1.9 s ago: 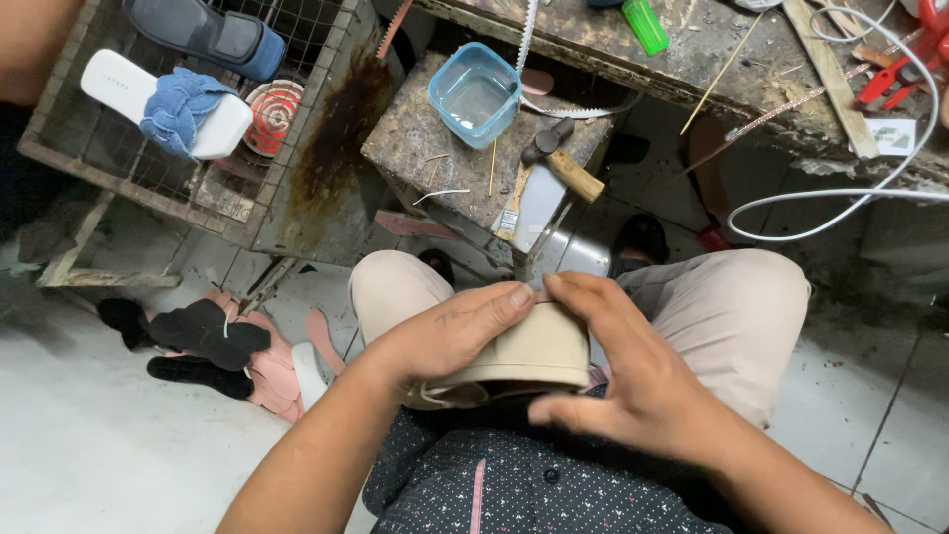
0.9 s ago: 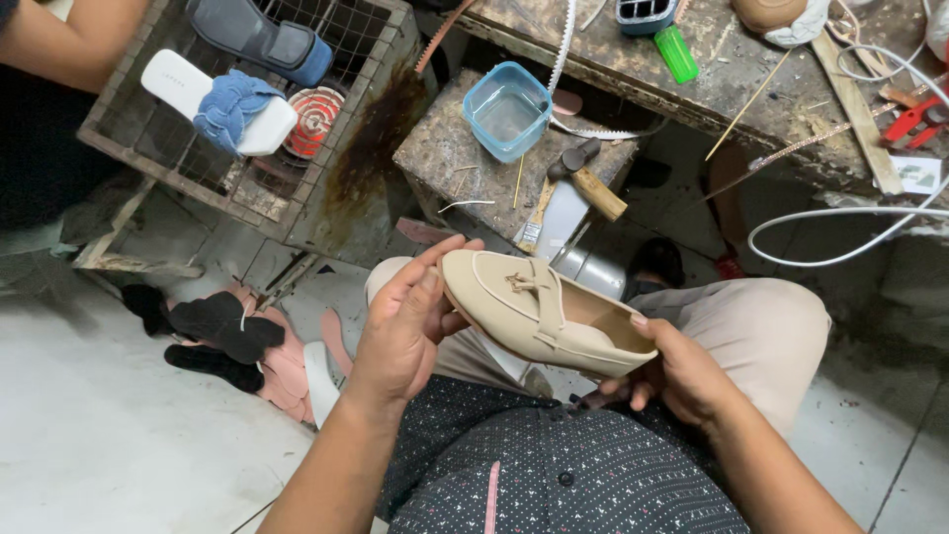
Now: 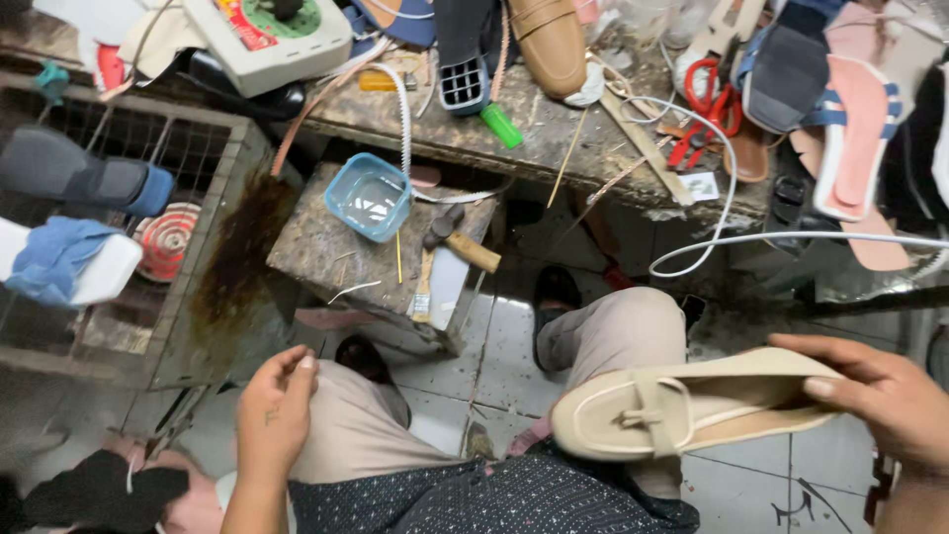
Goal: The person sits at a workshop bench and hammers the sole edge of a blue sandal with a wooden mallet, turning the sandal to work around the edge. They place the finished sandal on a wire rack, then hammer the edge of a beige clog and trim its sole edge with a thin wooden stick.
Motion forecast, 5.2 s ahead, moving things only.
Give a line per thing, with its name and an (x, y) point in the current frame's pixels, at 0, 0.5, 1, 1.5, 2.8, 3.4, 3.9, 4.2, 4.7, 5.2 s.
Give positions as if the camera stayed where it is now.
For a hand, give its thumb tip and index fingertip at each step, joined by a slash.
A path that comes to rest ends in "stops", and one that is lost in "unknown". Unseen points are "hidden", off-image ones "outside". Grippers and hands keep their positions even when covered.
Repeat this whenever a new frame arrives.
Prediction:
beige tassel loafer: (690, 403) outside (925, 23) (903, 13) hidden hidden hidden hidden hidden hidden
beige tassel loafer: hidden hidden hidden hidden hidden (435, 356) (410, 377) (307, 414) (308, 484) (313, 470)
long thin wooden stick: (566, 157) (566, 157) (566, 157) (566, 157) (566, 157) (566, 157) (566, 157) (566, 157) (566, 157) (577, 138)
left hand: (305, 359)/(307, 349) (326, 361)/(319, 352) (341, 349)/(331, 346) (351, 351)/(339, 347) (363, 353)/(346, 345) (391, 380)/(371, 305) (385, 403)/(354, 328) (336, 431)/(262, 376) (265, 448)/(232, 404) (283, 424)/(259, 381)
right hand: (811, 379)/(783, 341) outside (924, 30)/(925, 1) (657, 342)/(623, 311) outside (555, 394)/(551, 373) (542, 418)/(528, 401) (475, 384)/(466, 358) (420, 266)/(420, 254) (588, 146)/(566, 183)

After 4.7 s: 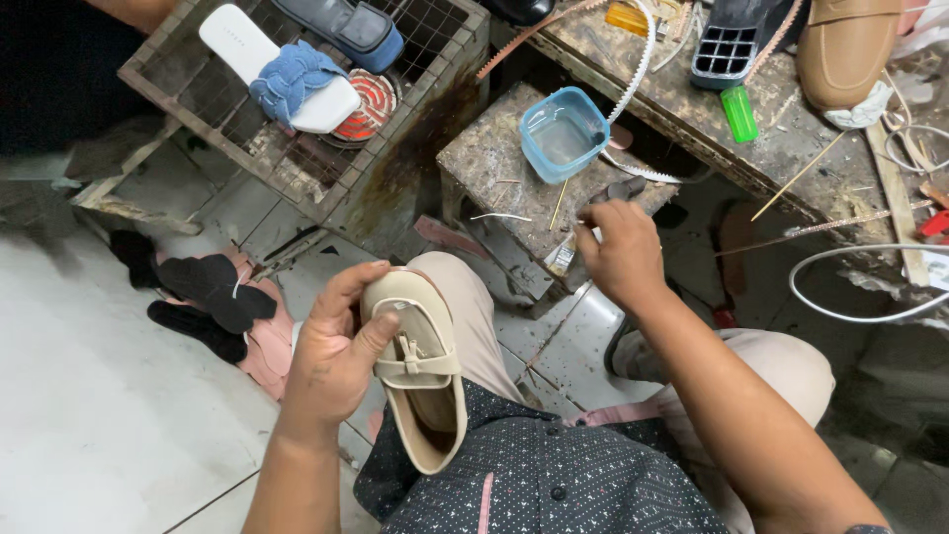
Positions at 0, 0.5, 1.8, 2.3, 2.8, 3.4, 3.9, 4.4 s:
beige tassel loafer: (415, 368) (428, 359) (420, 369) (433, 363) (423, 369) (418, 367) (407, 325) (422, 338)
long thin wooden stick: (798, 175) (819, 161) (513, 283) (470, 280) (632, 97) (616, 96) (650, 109) (658, 295)
left hand: (394, 320)/(380, 270) (422, 308)/(410, 260) (392, 309)/(435, 261) (413, 299)/(457, 254) (424, 347)/(434, 281) (415, 337)/(421, 284) (411, 326)/(384, 257) (432, 346)/(403, 292)
right hand: (575, 223)/(581, 210) (821, 176)/(768, 205) (538, 352)/(533, 348) (524, 324)/(518, 317) (578, 130)/(581, 121) (562, 129)/(567, 118) (593, 139)/(592, 138) (569, 311)/(574, 297)

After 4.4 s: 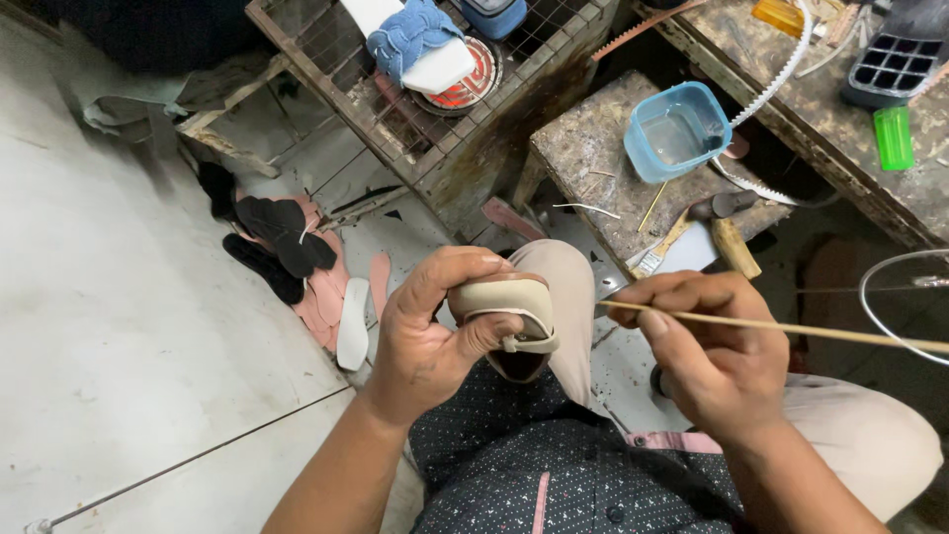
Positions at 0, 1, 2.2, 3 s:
long thin wooden stick: (778, 326) (737, 382) (733, 398) (735, 393)
left hand: (516, 330)/(497, 270) (536, 356)/(510, 299) stops
right hand: (658, 322)/(667, 309) (603, 363)/(612, 350) (591, 370)/(599, 351) (599, 366)/(610, 348)

